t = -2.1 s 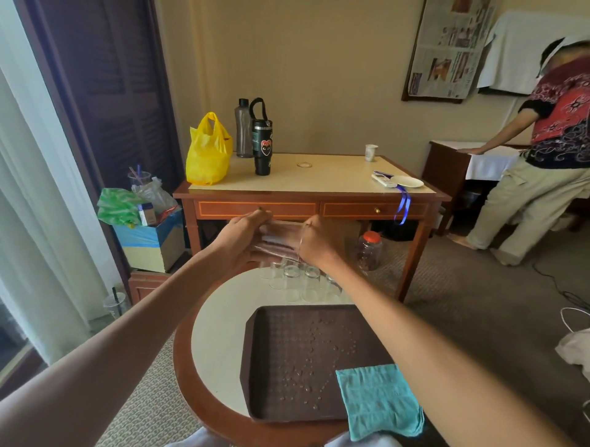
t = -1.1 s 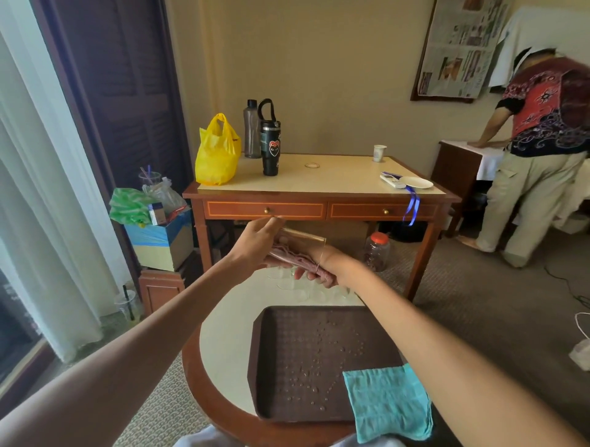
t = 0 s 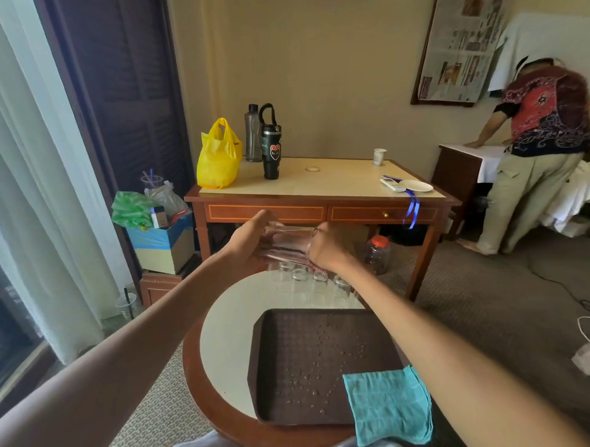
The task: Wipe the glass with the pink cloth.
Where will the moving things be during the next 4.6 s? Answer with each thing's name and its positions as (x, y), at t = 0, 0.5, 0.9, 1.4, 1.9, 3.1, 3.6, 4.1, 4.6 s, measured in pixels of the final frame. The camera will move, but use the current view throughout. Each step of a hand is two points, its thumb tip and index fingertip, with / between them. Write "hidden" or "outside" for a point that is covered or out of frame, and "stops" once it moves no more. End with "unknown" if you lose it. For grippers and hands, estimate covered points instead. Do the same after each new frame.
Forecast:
clear drinking glass: (285, 244) (293, 240) (282, 246) (280, 242) (285, 241) (273, 247) (267, 246) (268, 236) (271, 234)
pink cloth: (293, 244) (299, 258) (290, 238) (289, 241) (291, 258) (280, 243) (273, 238) (278, 240) (282, 249)
left hand: (278, 222)/(285, 231) (280, 212)/(286, 218) (280, 220)/(287, 231) (277, 218)/(285, 228) (270, 214)/(276, 225) (260, 222)/(267, 232) (262, 222)/(271, 236) (261, 210)/(268, 217) (262, 207)/(267, 221)
right hand: (308, 240)/(310, 254) (288, 246)/(292, 276) (314, 229)/(312, 241) (308, 234)/(305, 246) (284, 247)/(285, 270) (285, 232)/(293, 246) (269, 231)/(292, 243) (280, 231)/(284, 243) (271, 236)/(280, 256)

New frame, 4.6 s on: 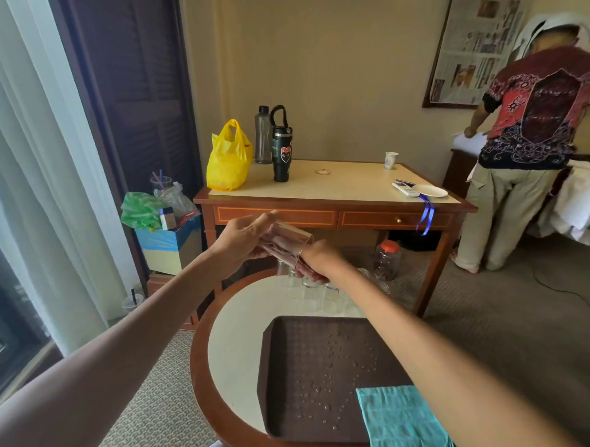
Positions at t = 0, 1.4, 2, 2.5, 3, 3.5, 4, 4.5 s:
clear drinking glass: (286, 242) (233, 283) (232, 279) stops
clear drinking glass: (284, 273) (284, 273) (284, 273) (284, 273) (284, 273) (281, 271) (271, 281) (283, 253)
pink cloth: (296, 257) (278, 263) (284, 261) (292, 259) (311, 250) (318, 253) (315, 254) (325, 249)
left hand: (277, 213)/(282, 229) (240, 284)/(233, 269) (238, 278)/(227, 262) (238, 280)/(227, 264) (276, 263)/(281, 246) (285, 273)/(284, 254) (279, 277)/(269, 264) (280, 245)/(277, 236)
right hand: (284, 243)/(294, 265) (283, 259)/(279, 258) (269, 248)/(277, 260) (289, 247)/(287, 256) (319, 237)/(314, 245) (325, 240)/(325, 247) (323, 240)/(321, 247) (334, 229)/(329, 244)

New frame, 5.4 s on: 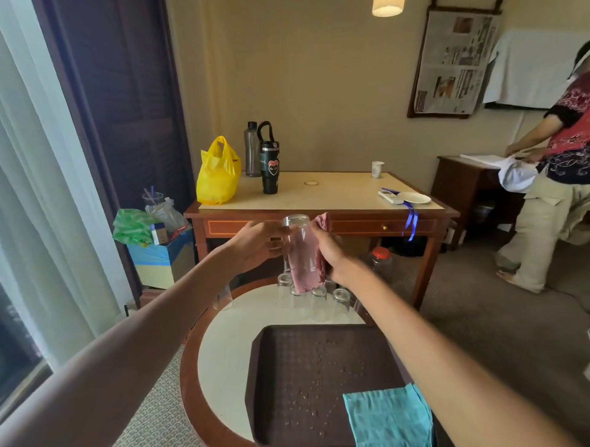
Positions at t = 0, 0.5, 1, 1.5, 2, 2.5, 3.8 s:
clear drinking glass: (300, 242) (306, 243) (317, 243) (297, 228) (296, 222) (296, 223) (307, 218)
pink cloth: (310, 257) (312, 248) (324, 237) (303, 243) (302, 248) (306, 222) (319, 223)
left hand: (295, 233)/(297, 230) (304, 224)/(293, 221) (316, 218)/(317, 226) (290, 206)/(290, 215) (294, 197)/(298, 212) (281, 212)/(300, 223) (309, 190)/(310, 198)
right hand: (306, 218)/(305, 238) (338, 200)/(306, 225) (335, 211)/(311, 220) (306, 221)/(295, 230) (316, 213)/(291, 236) (311, 190)/(296, 211) (327, 189)/(303, 199)

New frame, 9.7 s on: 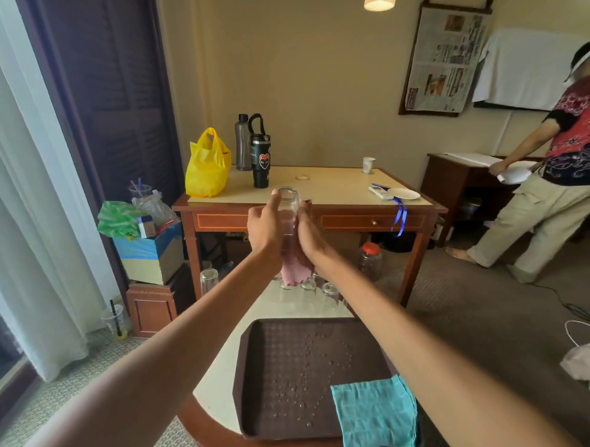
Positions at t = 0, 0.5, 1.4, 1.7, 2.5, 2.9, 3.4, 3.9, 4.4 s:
clear drinking glass: (289, 219) (301, 224) (284, 225) (295, 253) (299, 243) (286, 236) (294, 239) (296, 244) (285, 225)
pink cloth: (302, 220) (308, 225) (306, 257) (310, 263) (320, 268) (303, 255) (313, 264) (322, 265) (304, 246)
left hand: (276, 190)/(276, 206) (292, 193)/(297, 209) (292, 203)/(291, 221) (310, 250)/(304, 255) (307, 217)/(296, 225) (272, 212)/(281, 225) (295, 215)/(290, 221) (300, 217)/(294, 223) (273, 195)/(278, 211)

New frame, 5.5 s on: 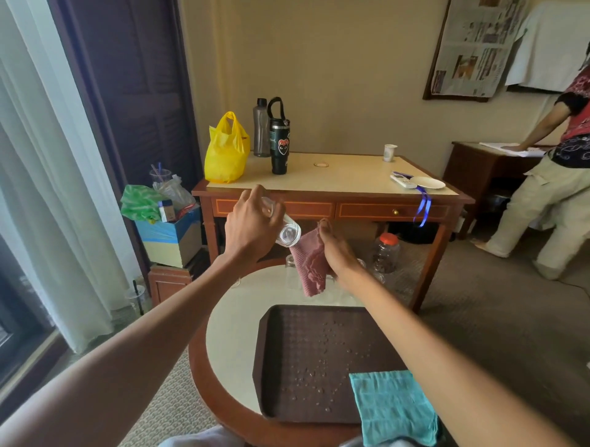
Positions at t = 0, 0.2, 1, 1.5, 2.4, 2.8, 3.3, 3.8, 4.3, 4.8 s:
clear drinking glass: (280, 224) (260, 250) (225, 340) stops
pink cloth: (311, 261) (309, 280) (290, 319) (290, 324) (303, 299) (302, 291) (302, 295) (294, 294) (290, 301) (277, 315)
left hand: (280, 199)/(269, 201) (267, 223)/(254, 224) (244, 330)/(234, 317) (275, 296)/(276, 297) (282, 291)/(283, 289) (280, 284)/(283, 282) (271, 273)/(279, 283) (274, 283)/(275, 274) (270, 272)/(264, 269) (227, 357)/(223, 316)
right hand: (317, 217)/(308, 232) (318, 229)/(303, 254) (285, 298)/(285, 306) (291, 303)/(282, 315) (313, 293)/(311, 285) (318, 293)/(315, 285) (329, 275)/(315, 284) (306, 301)/(310, 286) (284, 302)/(283, 296) (265, 302)/(267, 315)

